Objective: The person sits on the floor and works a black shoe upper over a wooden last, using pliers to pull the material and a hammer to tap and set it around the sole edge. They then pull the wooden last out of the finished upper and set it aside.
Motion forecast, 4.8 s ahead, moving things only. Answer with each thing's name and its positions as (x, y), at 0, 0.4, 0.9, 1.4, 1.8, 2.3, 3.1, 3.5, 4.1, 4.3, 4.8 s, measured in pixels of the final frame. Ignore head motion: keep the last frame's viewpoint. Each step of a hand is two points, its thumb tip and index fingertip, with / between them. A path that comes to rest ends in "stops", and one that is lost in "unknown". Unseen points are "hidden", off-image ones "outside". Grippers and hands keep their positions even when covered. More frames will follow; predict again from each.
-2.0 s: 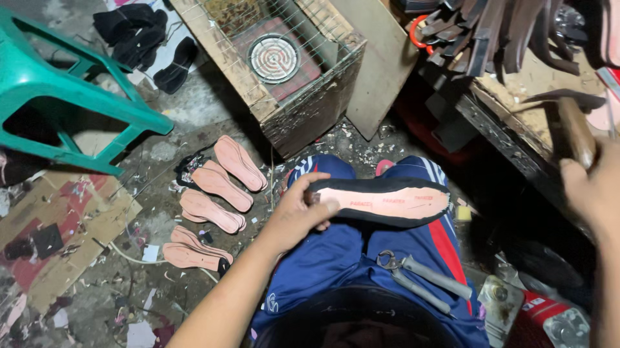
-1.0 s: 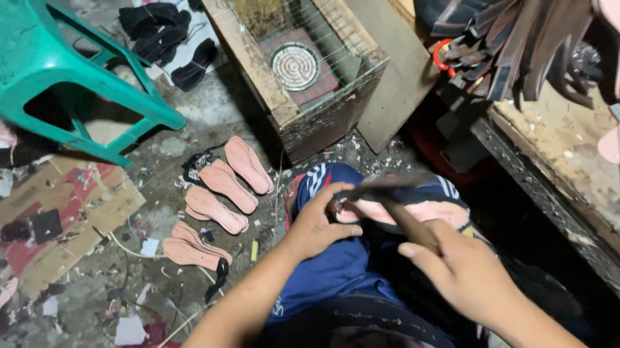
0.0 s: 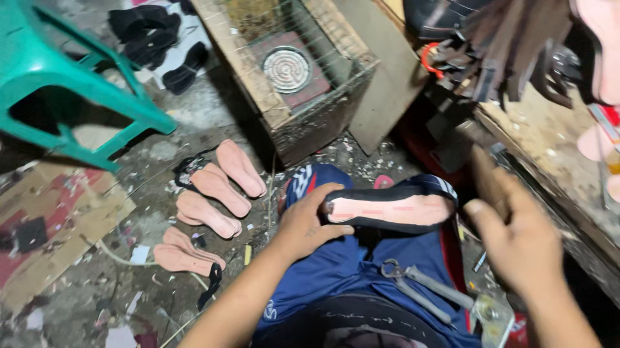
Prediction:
black shoe upper on wooden last with pink insole: (389, 210) (357, 220) (359, 231) (376, 244) (391, 234) (400, 224) (401, 222) (390, 242) (395, 241) (394, 246) (387, 248)
cobbler's hammer with wooden handle: (492, 184) (575, 178) (574, 186) stops
metal pincer pliers with gray handles: (418, 287) (418, 287) (426, 281) (473, 244) (457, 236) (449, 231) (445, 227) (450, 237) (437, 258) (426, 268) (430, 266)
left hand: (347, 234)/(338, 189) (338, 222)/(332, 165) (374, 204)/(370, 158) (408, 210)/(418, 184) (423, 223)/(436, 194) (425, 220)/(438, 193) (428, 219)/(438, 201) (420, 232)/(428, 210) (405, 255)/(410, 217) (400, 259)/(408, 227) (391, 259)/(396, 222)
right hand: (476, 211)/(499, 183) (561, 203)/(593, 188) (418, 299)/(435, 283) (450, 265)/(457, 216) (447, 252)/(449, 237) (446, 241)/(446, 230) (436, 239)/(446, 236) (425, 256)/(429, 238) (413, 275)/(413, 255) (419, 278)/(419, 266) (420, 278)/(396, 239)

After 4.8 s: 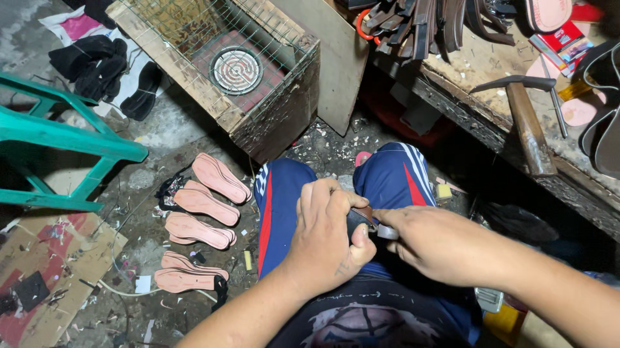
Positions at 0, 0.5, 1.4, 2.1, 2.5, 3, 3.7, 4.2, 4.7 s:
black shoe upper on wooden last with pink insole: (356, 224) (340, 218) (337, 222) (335, 226) (329, 221) (353, 208) (331, 194) stops
cobbler's hammer with wooden handle: (527, 122) (527, 122) (527, 122) (527, 122) (527, 122) (524, 117) (518, 198) (542, 225) (412, 205)
metal pincer pliers with gray handles: (391, 233) (369, 234) (365, 238) (373, 243) (382, 254) (416, 271) stops
left hand: (364, 234)/(360, 197) (344, 217)/(343, 193) (345, 230)/(344, 202) (341, 234)/(338, 200) (342, 218)/(332, 188) (370, 211)/(393, 151) (359, 212)/(360, 160) (359, 211)/(360, 162) (363, 208)/(361, 157)
right hand: (397, 246)/(369, 213) (380, 249)/(377, 232) (383, 249)/(377, 235) (359, 272)/(382, 269) (382, 278)/(381, 249) (497, 155)/(536, 126) (503, 228)/(489, 225) (535, 252)/(496, 210) (411, 234)/(431, 223)

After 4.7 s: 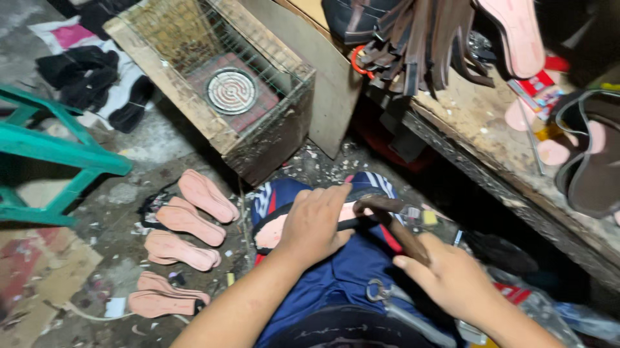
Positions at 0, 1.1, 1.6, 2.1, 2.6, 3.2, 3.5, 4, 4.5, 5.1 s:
black shoe upper on wooden last with pink insole: (320, 220) (316, 210) (318, 211) (341, 192) (317, 217) (296, 256) (297, 252) (323, 205) (333, 205) (288, 237)
cobbler's hammer with wooden handle: (402, 235) (417, 168) (450, 188) (456, 213) (390, 234) (365, 239) (370, 221) (369, 212) (413, 273) (397, 229)
left hand: (352, 235)/(352, 184) (365, 222)/(344, 188) (362, 229)/(346, 185) (347, 217)/(330, 163) (332, 233)/(310, 184) (268, 191)/(298, 184) (277, 183)/(304, 195) (260, 166)/(277, 167) (271, 164)/(290, 170) (266, 138)/(286, 177)
right hand: (399, 262)/(418, 252) (417, 207)/(418, 178) (428, 215)/(438, 199) (451, 240)/(452, 191) (405, 257)/(405, 213) (378, 239)/(374, 196) (377, 237)/(378, 193) (377, 232)/(379, 212) (387, 259)/(370, 230) (404, 240)/(400, 206)

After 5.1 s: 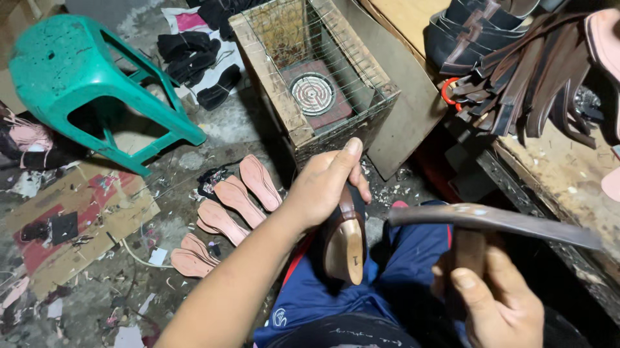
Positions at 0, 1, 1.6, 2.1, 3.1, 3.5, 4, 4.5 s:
black shoe upper on wooden last with pink insole: (345, 237) (370, 222) (396, 217) (391, 226) (402, 222) (399, 225) (386, 241) (394, 242)
cobbler's hammer with wooden handle: (470, 256) (520, 241) (487, 264) (445, 223) (488, 245) (476, 241) (471, 242) (477, 242)
left hand: (352, 142)/(356, 181) (341, 170)/(349, 169) (382, 229)/(377, 203) (382, 247)/(378, 214) (379, 234)/(374, 207) (385, 241)/(380, 214) (369, 269)/(384, 240) (365, 274)/(382, 246)
right hand: (456, 276)/(458, 241) (505, 268)/(510, 243) (473, 275)/(487, 256) (451, 241)/(459, 210) (484, 263)/(493, 242) (476, 250)/(490, 227) (468, 264)/(473, 222) (477, 263)/(488, 225)

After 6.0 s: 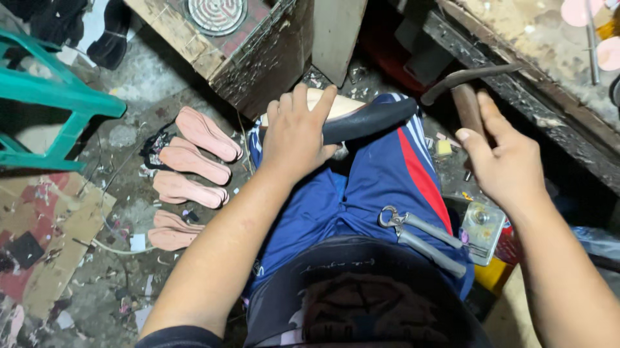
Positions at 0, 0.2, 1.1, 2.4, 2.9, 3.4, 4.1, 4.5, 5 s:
black shoe upper on wooden last with pink insole: (341, 118) (340, 122) (253, 171) (274, 184) (272, 164) (272, 164) (272, 164) (272, 164) (282, 148)
cobbler's hammer with wooden handle: (469, 114) (456, 149) (560, 71) stops
black leather strap with brown edges: hidden hidden hidden hidden (345, 109) (256, 118) (268, 154) (278, 167) (291, 159)
left hand: (331, 152)/(334, 88) (330, 153)/(335, 90) (228, 142)/(271, 132) (261, 146)/(254, 132) (313, 165)/(308, 130) (292, 153)/(293, 144) (223, 138)/(233, 146) (233, 174)/(243, 185) (259, 175)/(271, 171)
right hand: (467, 129)/(486, 91) (464, 137)/(461, 113) (448, 188)/(458, 188) outside (362, 165)/(369, 154) (333, 176)/(313, 163) (336, 188)/(332, 193) (325, 170)/(324, 182) (331, 154)/(324, 162)

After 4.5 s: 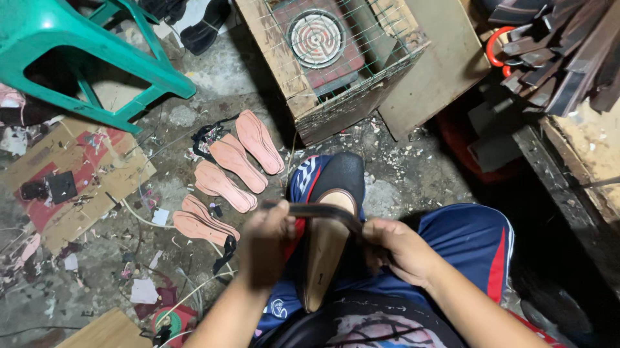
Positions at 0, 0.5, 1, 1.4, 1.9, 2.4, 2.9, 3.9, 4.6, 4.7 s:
black shoe upper on wooden last with pink insole: (331, 230) (348, 214) (380, 255) (408, 275) (410, 232) (398, 233) (395, 230) (402, 230) stops
black leather strap with brown edges: (325, 211) (342, 212) (372, 243) (392, 255) (386, 238) (393, 202) stops
left hand: (281, 204)/(287, 216) (309, 218)/(320, 217) (330, 226)/(346, 225) (345, 247)/(402, 252) (383, 243)/(396, 192) (388, 248)/(383, 191) (389, 248)/(385, 199) (381, 248)/(381, 240) (381, 234)/(378, 229) (381, 234)/(375, 228)
right hand: (368, 230)/(363, 240) (381, 219)/(370, 222) (408, 249)/(398, 233) (409, 252)/(398, 234) (400, 267)/(395, 243) (402, 207)/(405, 200) (406, 213)/(401, 204) (409, 229)/(394, 215) (405, 231)/(393, 214) (400, 233)/(393, 214)

